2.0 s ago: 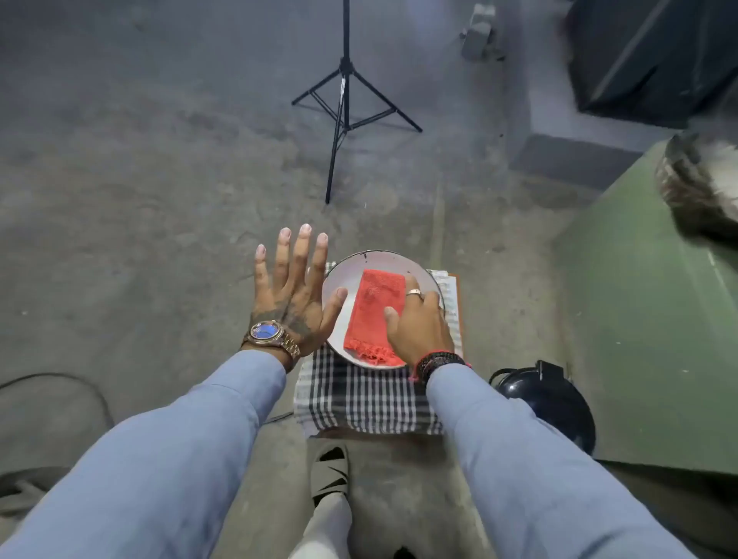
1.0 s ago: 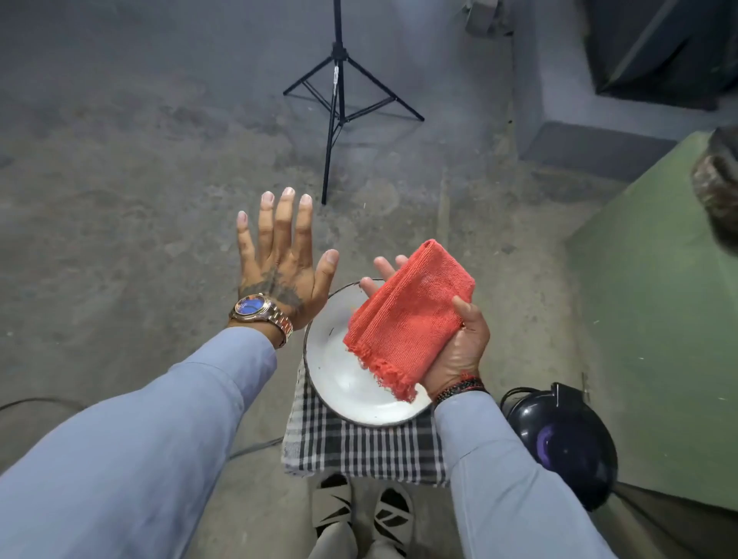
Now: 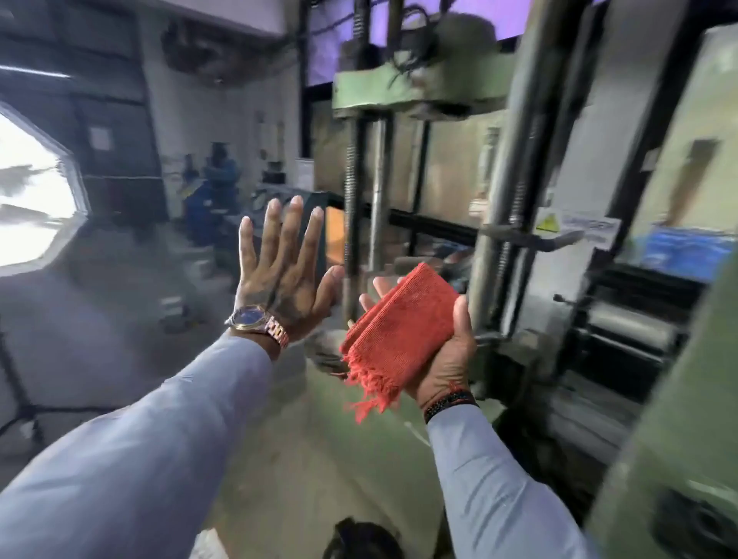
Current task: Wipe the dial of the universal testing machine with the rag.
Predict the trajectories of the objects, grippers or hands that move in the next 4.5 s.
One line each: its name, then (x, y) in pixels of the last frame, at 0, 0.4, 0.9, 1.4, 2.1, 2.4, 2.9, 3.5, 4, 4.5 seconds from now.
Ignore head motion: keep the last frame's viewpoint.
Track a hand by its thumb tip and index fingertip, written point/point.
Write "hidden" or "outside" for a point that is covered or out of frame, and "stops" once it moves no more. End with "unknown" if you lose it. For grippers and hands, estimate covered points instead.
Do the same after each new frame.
red rag: (399, 334) outside outside outside outside outside outside outside outside outside
left hand: (331, 267)/(308, 214) outside/(709, 235) outside outside outside outside outside outside outside outside
right hand: (445, 299)/(385, 290) outside outside outside outside outside outside outside outside outside

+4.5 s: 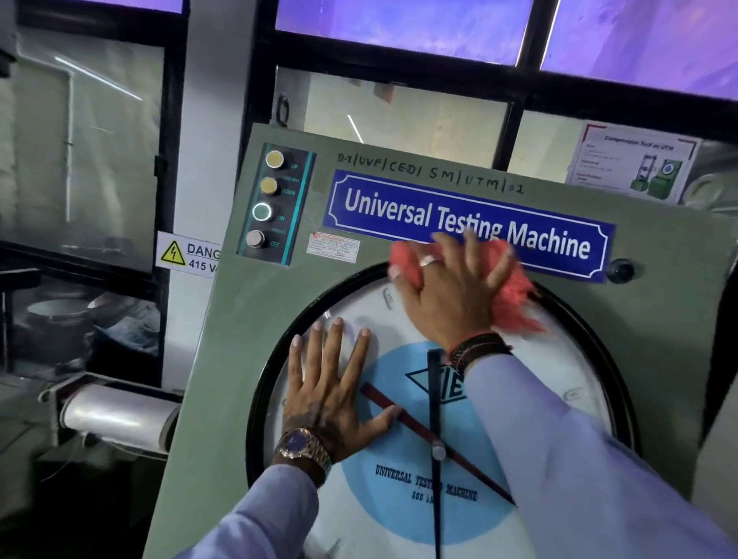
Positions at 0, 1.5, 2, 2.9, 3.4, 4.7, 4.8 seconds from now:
red rag: (464, 280) (509, 288) (607, 377) (532, 399) (556, 342) (440, 333) (426, 338)
left hand: (392, 405)/(358, 334) (415, 387)/(386, 311) (454, 372)/(432, 296) (413, 363)/(395, 296) (372, 382)/(359, 316) (311, 381)/(290, 316) (307, 381)/(289, 316)
right hand: (379, 276)/(394, 263) (441, 276)/(464, 245) (550, 334)/(584, 321) (530, 304)/(533, 308) (643, 260)/(658, 260) (394, 308)/(389, 276) (360, 318)/(353, 293)

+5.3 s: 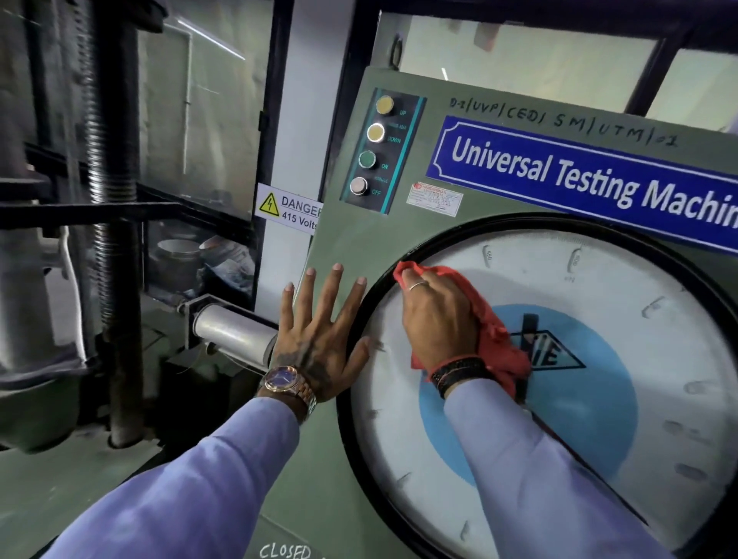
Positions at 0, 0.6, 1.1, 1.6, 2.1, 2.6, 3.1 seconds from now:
red rag: (470, 325) (419, 409) (410, 457) outside outside outside outside
left hand: (363, 338)/(355, 280) (326, 346)/(348, 303) (342, 360)/(353, 312) (366, 436)/(392, 373) (433, 498)/(458, 438) (470, 513)/(500, 450) (517, 526)/(541, 449)
right hand: (417, 291)/(410, 283) (360, 378)/(350, 362) (363, 433)/(355, 411) (405, 535)/(388, 487) (413, 558)/(408, 521) outside outside

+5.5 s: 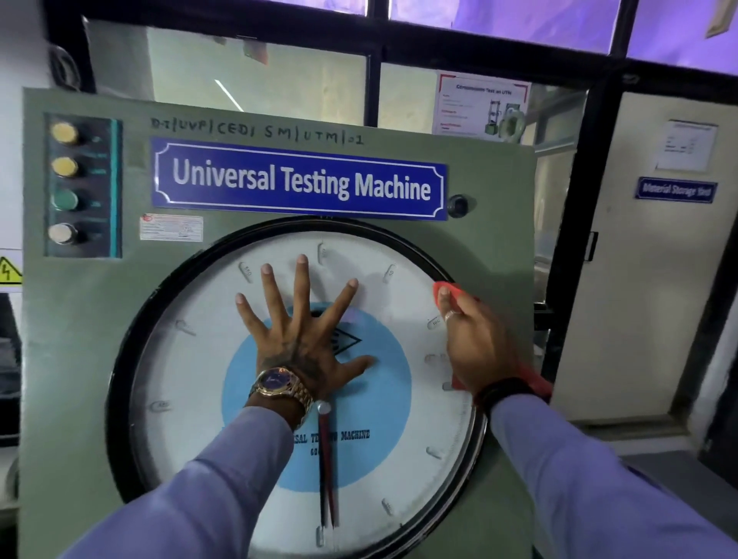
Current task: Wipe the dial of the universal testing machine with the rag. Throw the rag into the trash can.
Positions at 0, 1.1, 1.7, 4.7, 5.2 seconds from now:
red rag: (484, 343) (377, 259) (417, 267) hidden hidden
left hand: (374, 357)/(344, 275) (316, 357)/(287, 278) (277, 378)/(259, 296) unknown
right hand: (437, 286)/(429, 276) (326, 249)/(305, 232) (358, 264)/(347, 236) unknown

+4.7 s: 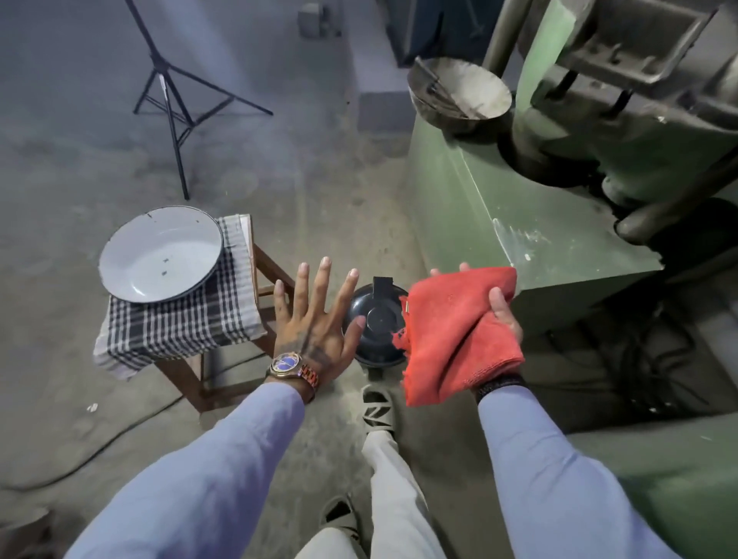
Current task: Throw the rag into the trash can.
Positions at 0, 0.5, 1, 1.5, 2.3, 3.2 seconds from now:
red rag: hidden hidden (453, 299) (452, 317) (426, 337) (372, 297)

